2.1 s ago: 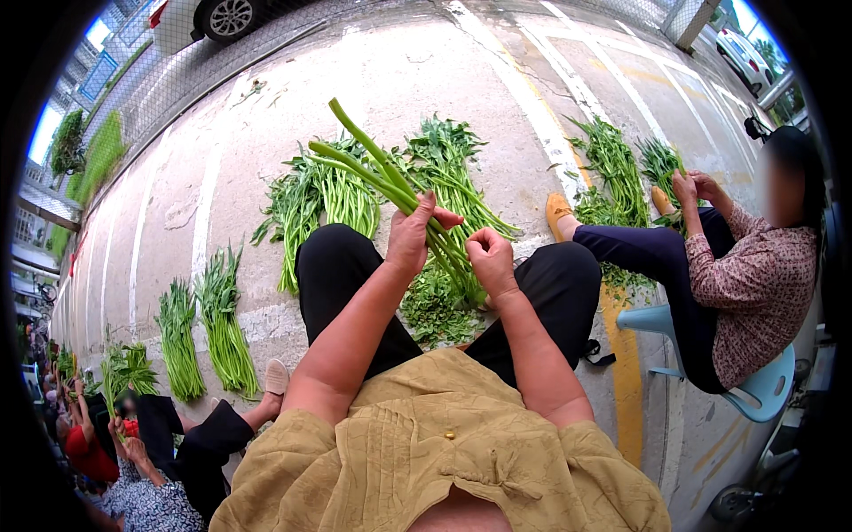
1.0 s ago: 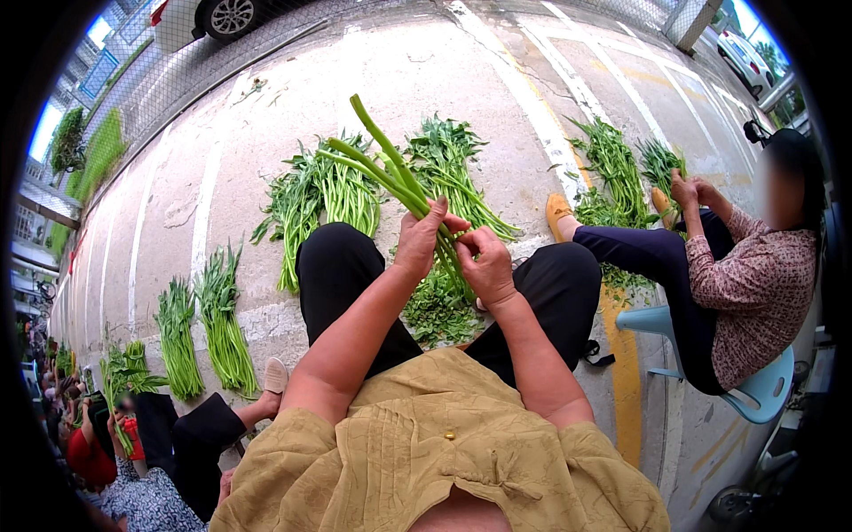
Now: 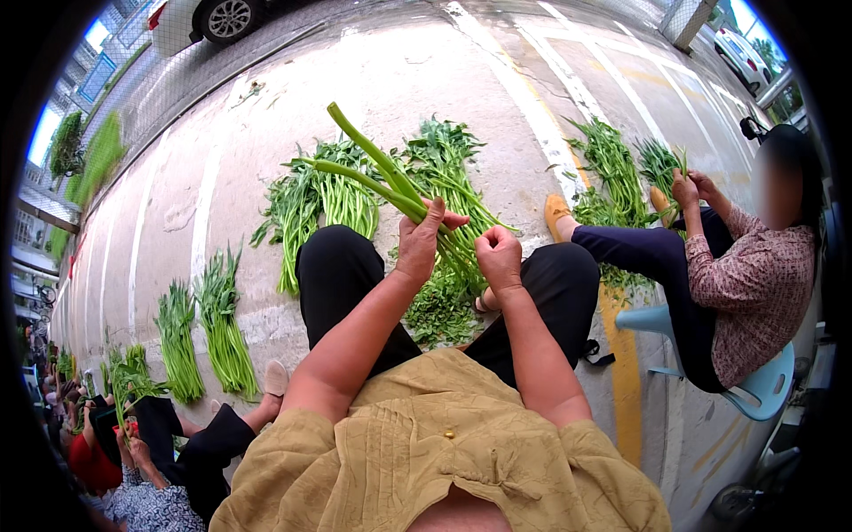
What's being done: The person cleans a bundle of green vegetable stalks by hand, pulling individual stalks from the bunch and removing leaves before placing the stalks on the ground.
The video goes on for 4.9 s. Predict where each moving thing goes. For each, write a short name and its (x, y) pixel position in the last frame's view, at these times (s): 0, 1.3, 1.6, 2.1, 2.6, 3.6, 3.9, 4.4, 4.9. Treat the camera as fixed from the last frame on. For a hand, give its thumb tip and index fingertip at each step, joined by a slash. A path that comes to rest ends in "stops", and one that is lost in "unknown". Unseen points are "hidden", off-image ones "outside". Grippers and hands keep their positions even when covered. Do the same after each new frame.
bunch of green vegetable stalks: (421, 214) (479, 208) (479, 222) (515, 220) (513, 223) (513, 228) stops
left hand: (438, 199)/(444, 213) (469, 252)/(473, 248) (474, 257)/(472, 265) (476, 272)/(472, 236) (476, 273)/(473, 267) (462, 272)/(465, 276) (467, 276)/(466, 277) (450, 270)/(451, 275) (464, 274)/(463, 269)
right hand: (480, 237)/(482, 240) (462, 179)/(462, 197) (473, 190)/(465, 195) (526, 178)/(514, 189) (527, 183)/(515, 193) (517, 190)/(508, 202) (513, 193)/(505, 203) (519, 193)/(512, 202) (525, 191)/(517, 202)

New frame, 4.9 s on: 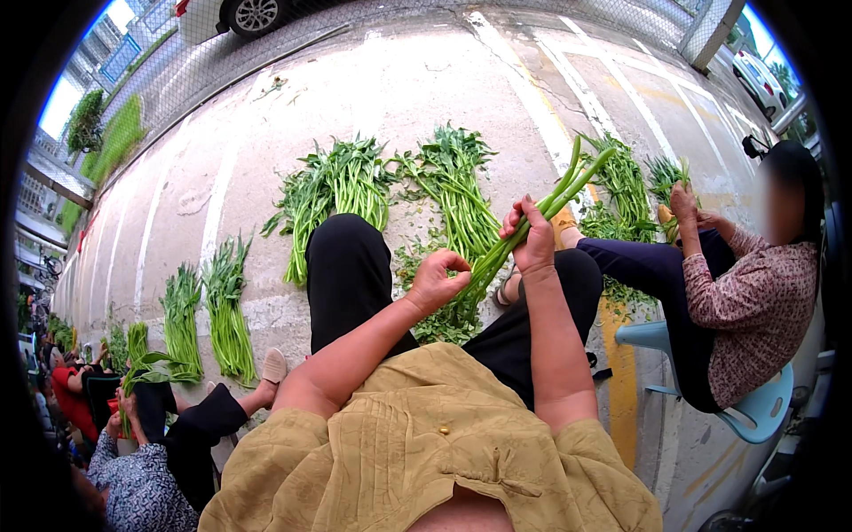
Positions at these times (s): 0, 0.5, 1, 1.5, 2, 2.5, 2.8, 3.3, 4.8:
bunch of green vegetable stalks: (518, 234) (511, 234) (506, 233) (517, 237) (513, 235) (510, 236) (510, 236) (526, 234) (496, 239)
left hand: (464, 274)/(463, 270) (469, 273)/(466, 272) (461, 267)/(459, 273) (443, 260)/(450, 258) (470, 273)/(466, 269) (469, 270)/(467, 270) (469, 268)/(466, 270) (441, 258)/(448, 258) (460, 266)/(463, 273)
right hand: (527, 197)/(519, 207) (517, 198)/(509, 208) (507, 204)/(502, 211) (528, 199)/(519, 209) (519, 199)/(512, 209) (514, 201)/(507, 210) (514, 201)/(508, 211) (541, 196)/(533, 205) (492, 210)/(489, 219)

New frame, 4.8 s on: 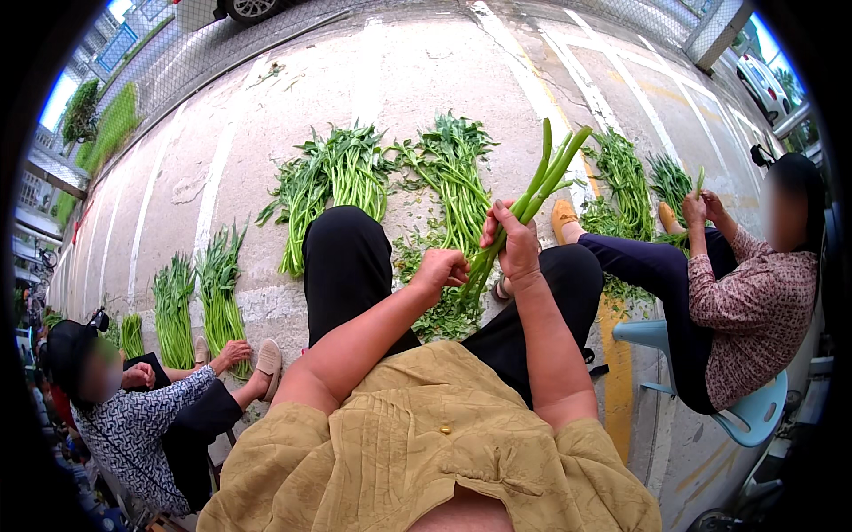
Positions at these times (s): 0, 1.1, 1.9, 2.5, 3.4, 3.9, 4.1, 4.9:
bunch of green vegetable stalks: (502, 233) (489, 232) (424, 231) (419, 224) (413, 223) (416, 226) (422, 229) (406, 223)
left hand: (462, 260)/(465, 267) (461, 236)/(479, 224) (433, 211)/(443, 220) (423, 205)/(437, 208) (418, 206)/(432, 210) (424, 209)/(437, 213) (431, 213)/(444, 218) (409, 203)/(427, 207)
right hand: (499, 203)/(495, 212) (486, 211)/(476, 225) (464, 235)/(468, 238) (446, 256)/(449, 254) (449, 256)/(452, 252) (441, 257)/(444, 254) (445, 256)/(448, 256) (451, 249)/(453, 245)

